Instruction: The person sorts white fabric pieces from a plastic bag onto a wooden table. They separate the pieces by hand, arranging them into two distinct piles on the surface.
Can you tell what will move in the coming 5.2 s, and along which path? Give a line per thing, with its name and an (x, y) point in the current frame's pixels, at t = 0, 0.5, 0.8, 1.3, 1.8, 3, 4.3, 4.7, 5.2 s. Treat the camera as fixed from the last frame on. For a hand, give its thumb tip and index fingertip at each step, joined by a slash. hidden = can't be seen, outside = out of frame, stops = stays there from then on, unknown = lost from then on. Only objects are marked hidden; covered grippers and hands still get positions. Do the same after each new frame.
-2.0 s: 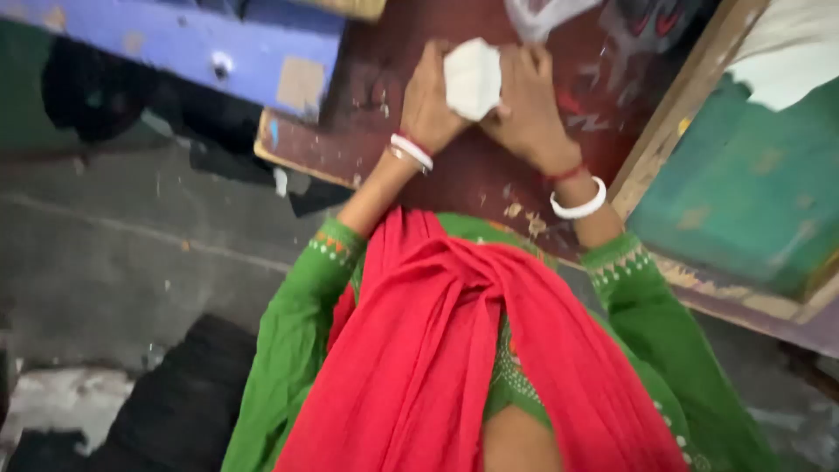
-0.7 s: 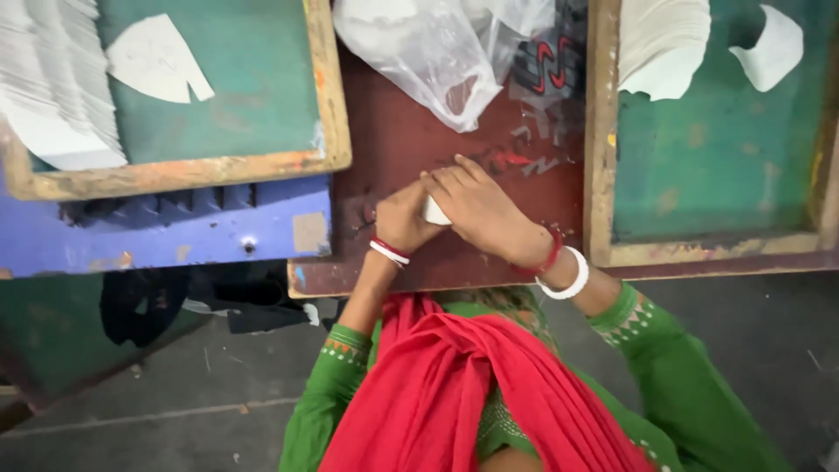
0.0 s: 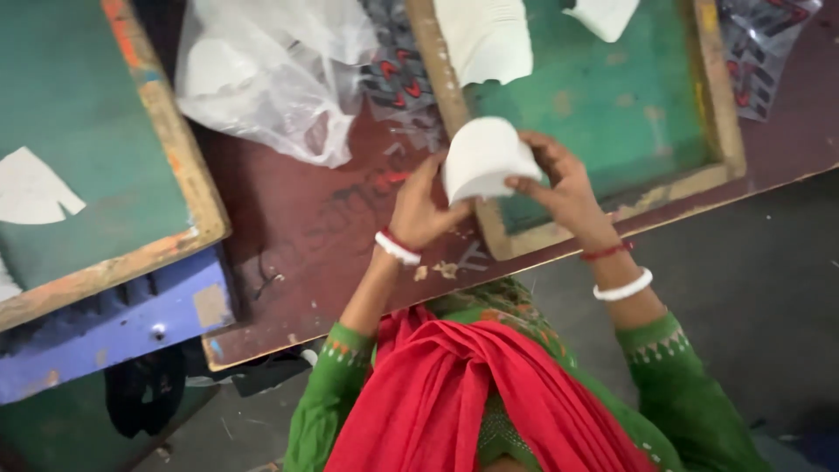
small neat stack of white fabric pieces: (488, 160) (499, 108) (487, 100) (482, 109) (477, 113) (473, 118) (462, 129) (464, 133) (477, 125)
left hand: (472, 203)/(452, 151) (484, 143)/(463, 101) (472, 132)/(435, 85) (476, 140)/(431, 84) (472, 149)/(418, 82) (474, 148)/(411, 85) (440, 159)/(397, 113) (447, 174)/(417, 115) (463, 169)/(415, 116)
right hand: (511, 184)/(518, 138) (517, 130)/(527, 88) (505, 119)/(516, 70) (506, 128)/(523, 74) (489, 139)/(515, 68) (468, 154)/(506, 44) (474, 116)/(508, 61) (475, 116)/(493, 69) (529, 110)/(542, 67)

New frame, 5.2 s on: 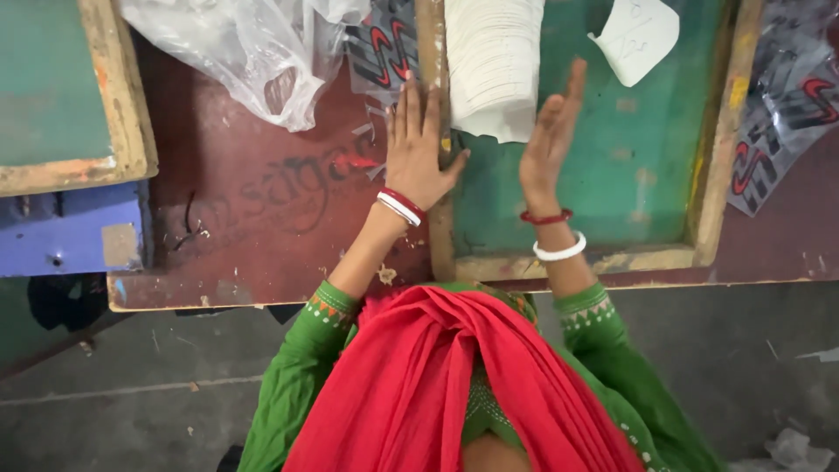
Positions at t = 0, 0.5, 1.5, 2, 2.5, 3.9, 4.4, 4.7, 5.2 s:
small neat stack of white fabric pieces: (493, 110) (521, 80) (601, 127) stops
translucent white plastic bag: (239, 46) (239, 46) (230, 12) outside outside outside (320, 41) (399, 127) (399, 127)
loose bunch of white fabric pieces: hidden hidden hidden hidden hidden hidden (433, 113) (419, 191) (372, 219)
left hand: (466, 154)/(429, 81) (447, 164)/(413, 107) (262, 73)/(243, 21) (261, 53)/(234, 9) (274, 13)/(255, 12) (293, 18)/(281, 23) (321, 170)/(302, 157) (344, 246)/(340, 197) (344, 237)/(365, 214)
right hand: (553, 108)/(580, 65) (481, 95)/(558, 56) unknown

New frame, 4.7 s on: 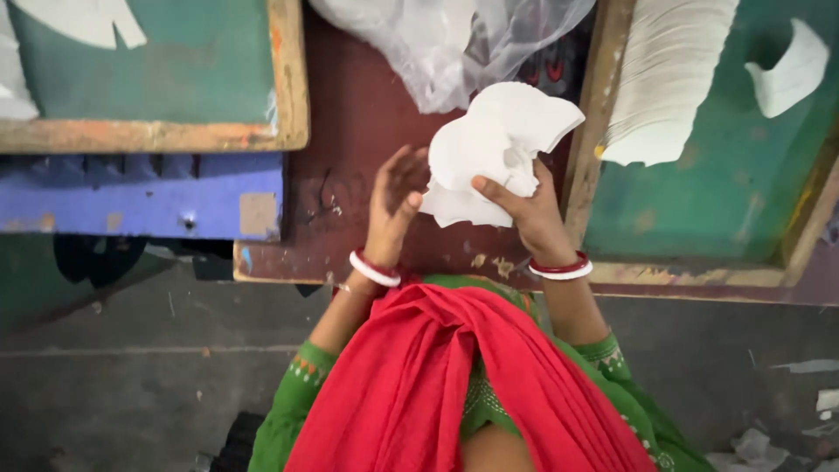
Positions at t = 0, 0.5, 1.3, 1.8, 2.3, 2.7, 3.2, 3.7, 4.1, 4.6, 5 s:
loose bunch of white fabric pieces: (496, 155) (433, 176) (428, 189) (338, 177) (335, 180) (330, 181) (322, 188) (371, 199) (366, 197) (349, 192) (362, 190)
rounded white fabric cutout: hidden hidden (469, 126) (466, 149) (481, 137) (423, 178) (446, 158) (439, 159) (433, 160) (424, 161) (424, 161)
left hand: (415, 193)/(409, 148) (401, 189)/(417, 173) (417, 200)/(415, 177) (334, 197)/(324, 176) (327, 196)/(319, 175) (320, 196)/(312, 175) (311, 203)/(305, 183) (379, 212)/(364, 189) (372, 212)/(354, 193) (332, 201)/(331, 187) (334, 197)/(344, 181)
right hand: (479, 181)/(491, 143) (422, 205)/(438, 168) (497, 125)/(505, 115) (491, 142)/(502, 137) (504, 135)/(515, 130) (444, 176)/(452, 172) (467, 150)/(475, 143) (367, 179)/(365, 143) (483, 150)/(497, 140) (460, 149)/(477, 136) (405, 198)/(410, 181)

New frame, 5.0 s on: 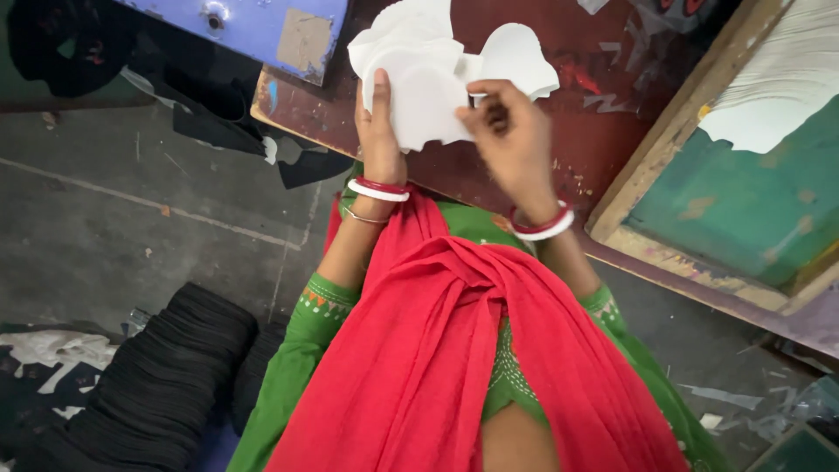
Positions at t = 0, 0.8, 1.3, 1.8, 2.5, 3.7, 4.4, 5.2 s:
loose bunch of white fabric pieces: (412, 79) (390, 77) (395, 82) (430, 106) (418, 93) (401, 97) (384, 89) (408, 100)
left hand: (377, 74)/(391, 58) (361, 81)/(365, 63) (370, 85)/(372, 67) (403, 104)/(434, 81) (365, 81)/(413, 68) (354, 87)/(397, 74) (333, 81)/(369, 59) (363, 82)/(394, 71)
right hand: (466, 108)/(479, 89) (532, 86)/(557, 65) (538, 90)/(556, 89) (473, 104)/(486, 69) (478, 128)/(483, 115) (444, 102)/(448, 88) (483, 100)/(490, 90) (458, 98)/(461, 93)

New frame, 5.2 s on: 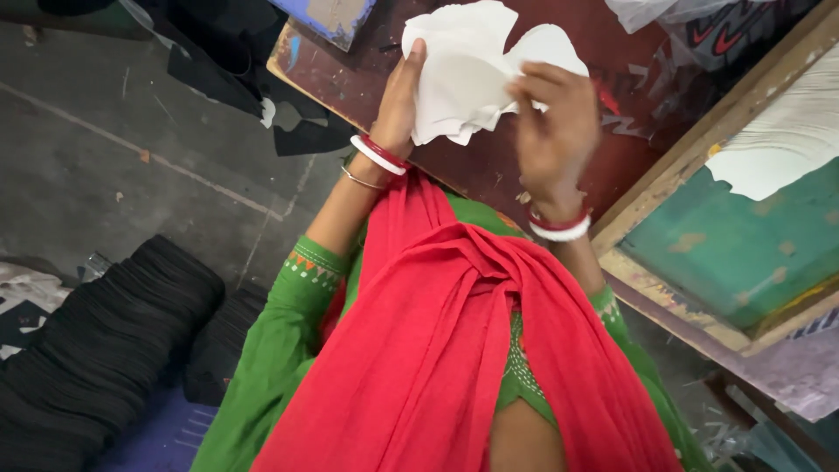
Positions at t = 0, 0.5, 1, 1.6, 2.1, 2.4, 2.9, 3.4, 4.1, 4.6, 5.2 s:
loose bunch of white fabric pieces: (456, 73) (449, 71) (432, 62) (406, 56) (431, 69) (434, 67) (445, 68) (428, 62) (433, 59) (442, 57) (425, 61)
left hand: (416, 42)/(446, 37) (411, 48)/(430, 33) (385, 40)/(408, 25) (359, 37)/(386, 20) (383, 51)/(414, 38) (378, 48)/(421, 37) (393, 55)/(426, 46) (381, 52)/(411, 37) (394, 54)/(413, 38) (408, 72)/(426, 56) (394, 78)/(426, 72)
right hand: (526, 83)/(531, 78) (511, 87)/(534, 64) (500, 79)/(515, 67) (545, 85)/(557, 74) (490, 73)/(498, 66) (605, 80)/(607, 72) (486, 87)/(499, 79) (584, 80)/(583, 77) (595, 89)/(605, 89) (485, 91)/(506, 74) (572, 82)/(578, 71)

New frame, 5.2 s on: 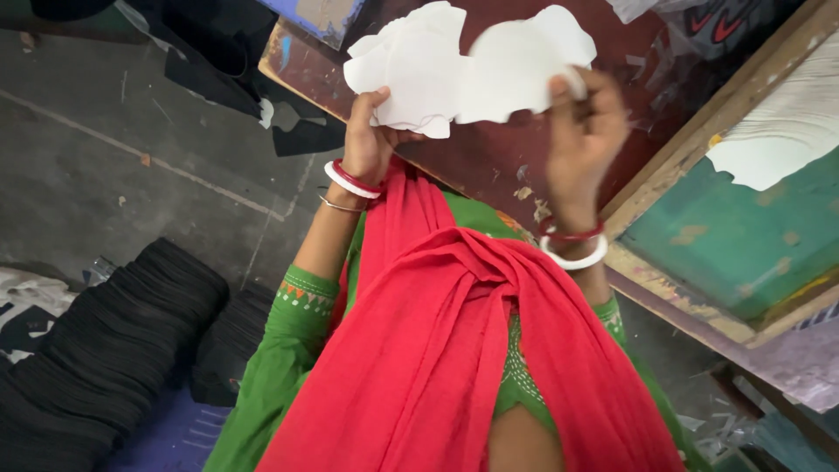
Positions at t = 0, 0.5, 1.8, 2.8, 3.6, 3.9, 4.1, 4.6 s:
loose bunch of white fabric pieces: (409, 71) (419, 70) (423, 69) (418, 66) (421, 79) (414, 84) (419, 89) (430, 89)
left hand: (379, 89)/(412, 81) (383, 88)/(414, 81) (389, 80)/(415, 74) (392, 68)/(404, 57) (420, 86)/(416, 68) (406, 84)/(412, 66) (416, 91)/(418, 67) (378, 77)/(429, 62)
right hand: (553, 85)/(558, 74) (573, 43)/(593, 22) (568, 53)/(584, 45) (506, 97)/(522, 90) (577, 93)/(588, 86) (567, 79)/(578, 59) (500, 65)/(512, 44) (431, 109)/(463, 66)

